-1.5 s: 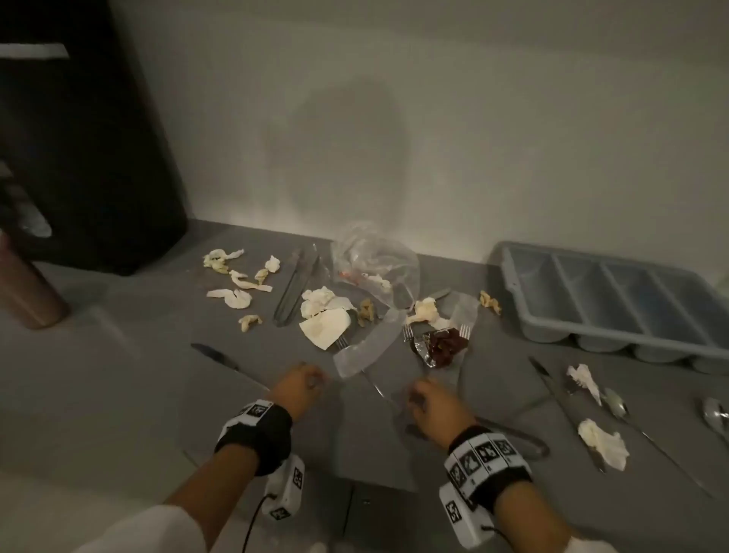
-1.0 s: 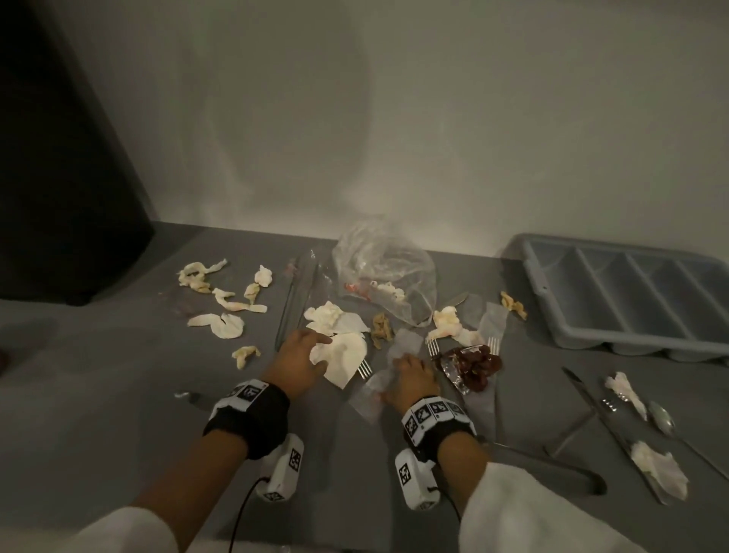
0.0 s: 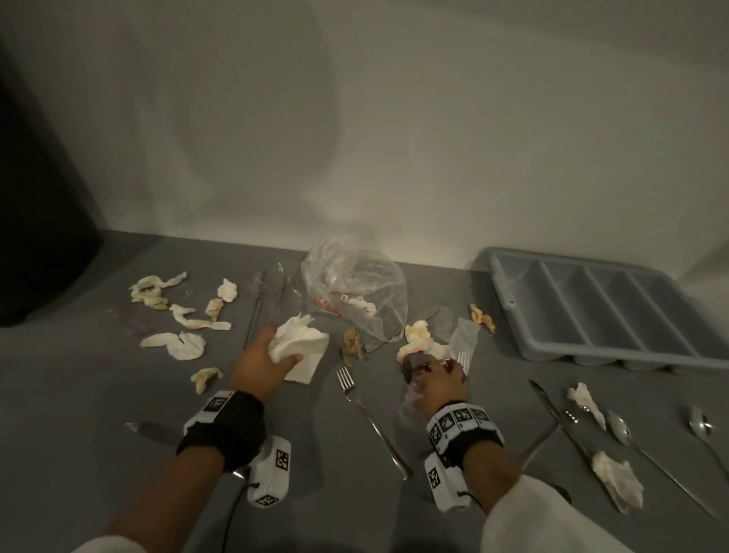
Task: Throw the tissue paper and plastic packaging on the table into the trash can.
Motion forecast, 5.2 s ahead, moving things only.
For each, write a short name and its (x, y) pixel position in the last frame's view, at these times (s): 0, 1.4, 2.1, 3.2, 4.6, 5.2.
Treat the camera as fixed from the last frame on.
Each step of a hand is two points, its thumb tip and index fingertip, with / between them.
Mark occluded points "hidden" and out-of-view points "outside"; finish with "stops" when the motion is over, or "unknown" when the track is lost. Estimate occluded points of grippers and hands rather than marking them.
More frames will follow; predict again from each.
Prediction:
white paper napkin bunch: (300, 345) outside outside hidden hidden hidden
red foil wrapper with translucent plastic: (424, 371) outside outside outside hidden hidden
left hand: (300, 356)/(285, 331) outside outside unknown
right hand: (409, 400)/(414, 366) outside outside unknown

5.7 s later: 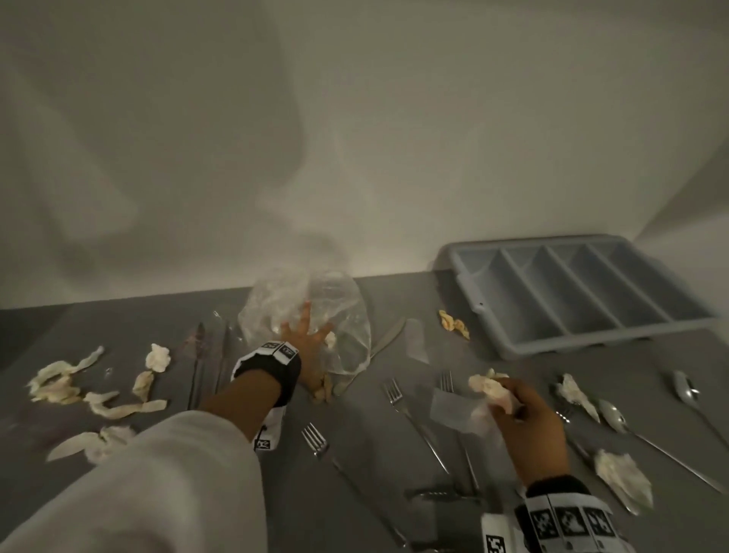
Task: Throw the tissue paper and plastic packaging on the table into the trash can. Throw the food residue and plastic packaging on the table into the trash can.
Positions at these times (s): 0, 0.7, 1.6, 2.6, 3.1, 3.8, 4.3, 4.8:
clear plastic bag with scraps: (305, 319) (367, 304) outside outside outside hidden hidden hidden
stained tissue with plastic film: (484, 397) (585, 455) outside outside hidden hidden hidden hidden
left hand: (316, 394)/(334, 325) (372, 320)/(380, 293) outside outside unknown
right hand: (488, 405)/(487, 385) (584, 462)/(589, 437) outside outside unknown

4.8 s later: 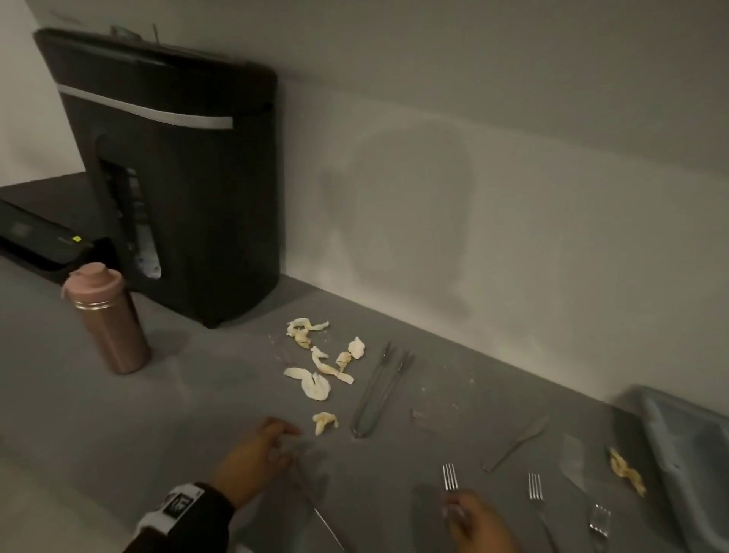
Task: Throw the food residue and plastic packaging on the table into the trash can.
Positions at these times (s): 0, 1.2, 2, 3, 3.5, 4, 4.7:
bunch of peel and tissue scraps: (316, 363) (316, 390) (257, 329) (214, 352) (221, 396) (333, 414) outside
white tissue bits with clear wrapper: (357, 348) (357, 348) (355, 352) (357, 389) (387, 421) (489, 480) hidden

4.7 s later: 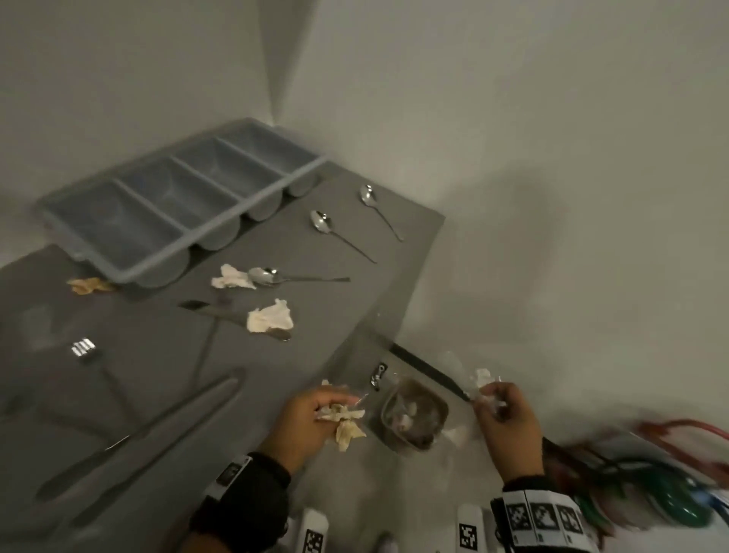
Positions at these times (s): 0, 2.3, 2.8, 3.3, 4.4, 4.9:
bunch of peel and tissue scraps: (343, 420) (410, 404) hidden hidden hidden hidden
orange food scrap with plastic piece: (89, 285) (89, 285) (89, 285) (89, 285) (89, 285) (117, 298)
crumpled white tissue wad: (270, 317) (270, 317) (270, 317) (270, 317) (225, 286) (244, 268)
small twisted white tissue: (232, 277) (232, 277) (232, 277) (232, 277) (233, 285) (249, 269)

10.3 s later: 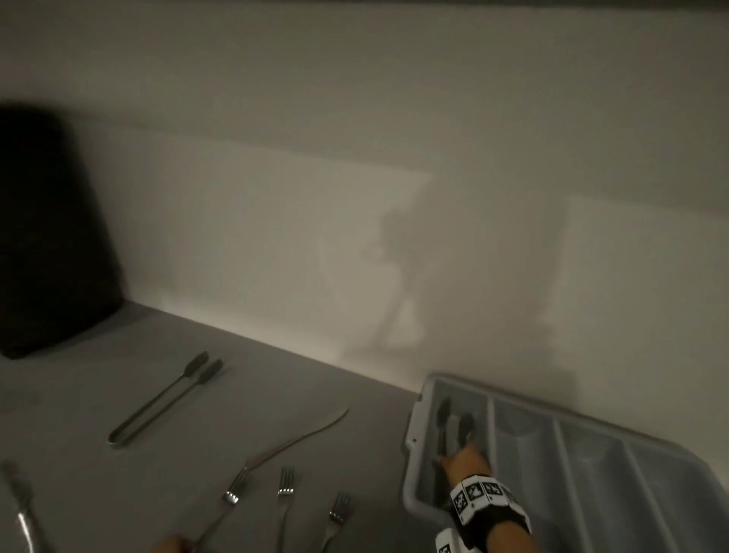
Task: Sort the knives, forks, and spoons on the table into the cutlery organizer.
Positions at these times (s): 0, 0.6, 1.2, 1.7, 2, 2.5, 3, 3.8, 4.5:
metal spoon: outside outside outside outside outside outside outside (591, 497) (586, 495)
metal spoon: outside outside outside outside outside outside (590, 506) hidden hidden

